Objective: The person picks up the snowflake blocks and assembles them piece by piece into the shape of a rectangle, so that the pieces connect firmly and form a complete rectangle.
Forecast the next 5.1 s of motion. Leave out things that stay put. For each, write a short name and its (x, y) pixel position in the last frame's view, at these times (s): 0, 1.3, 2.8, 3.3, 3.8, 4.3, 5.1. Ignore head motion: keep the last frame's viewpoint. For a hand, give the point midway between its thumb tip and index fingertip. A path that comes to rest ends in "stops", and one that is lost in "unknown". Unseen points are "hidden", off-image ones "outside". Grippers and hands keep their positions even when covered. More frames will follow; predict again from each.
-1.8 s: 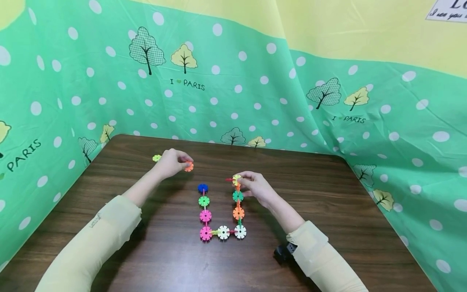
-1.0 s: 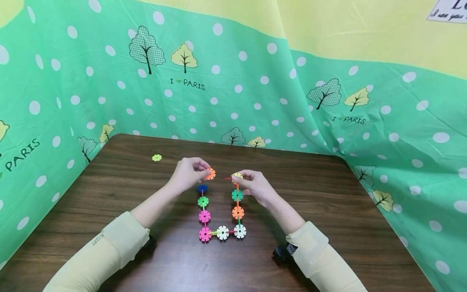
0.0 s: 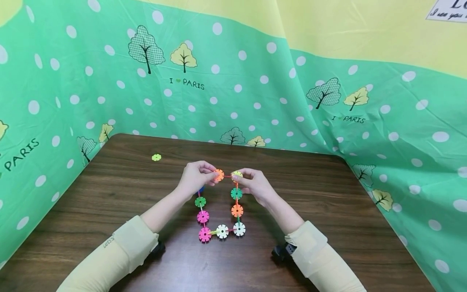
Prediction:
orange snowflake block: (219, 175) (224, 176) (234, 175) stops
yellow-green snowflake block: (156, 157) (156, 157) (156, 157) (157, 161) (159, 167) (168, 164) (197, 164)
left hand: (224, 173) (216, 165) (169, 159) (165, 164) (167, 168) (176, 166) (202, 164)
right hand: (239, 177) (242, 177) (251, 176) stops

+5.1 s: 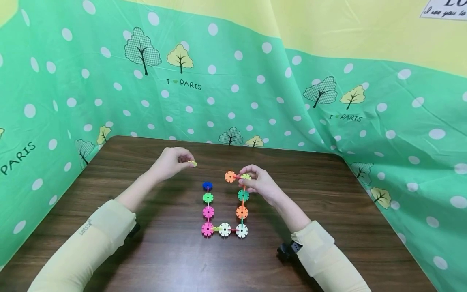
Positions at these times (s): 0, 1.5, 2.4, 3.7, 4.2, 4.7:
yellow-green snowflake block: (193, 164) (220, 172) stops
left hand: (200, 165) (227, 174) (229, 175) (218, 188) (221, 182) (221, 178)
right hand: (246, 178) (239, 174) stops

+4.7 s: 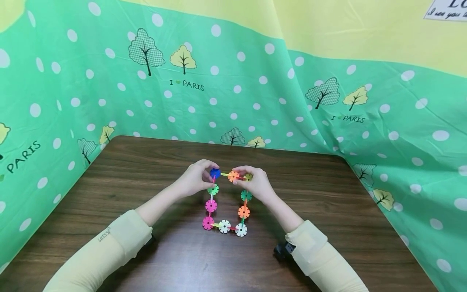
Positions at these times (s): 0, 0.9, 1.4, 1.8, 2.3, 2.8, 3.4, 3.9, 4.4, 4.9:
multicolored snowflake block frame: (228, 202) (227, 202) (225, 203) (226, 203) (228, 204) (230, 201) (234, 197) (234, 194) (229, 193) (227, 190)
orange snowflake block: (233, 176) (234, 176) (232, 178) (233, 178) (236, 177) (239, 176) (248, 173) (251, 175) (250, 183) (250, 185)
yellow-green snowflake block: (225, 174) (225, 175) (224, 176) (225, 177) (226, 176) (232, 174) (241, 169) (246, 170) (247, 174) (249, 177)
left hand: (224, 178) (224, 178) (224, 176) (224, 173) (227, 173) (223, 178) (215, 206) (210, 198) (207, 183) (210, 175)
right hand: (240, 177) (240, 177) (238, 178) (234, 178) (235, 178) (242, 176) (251, 171) (256, 174) (259, 183) (259, 187)

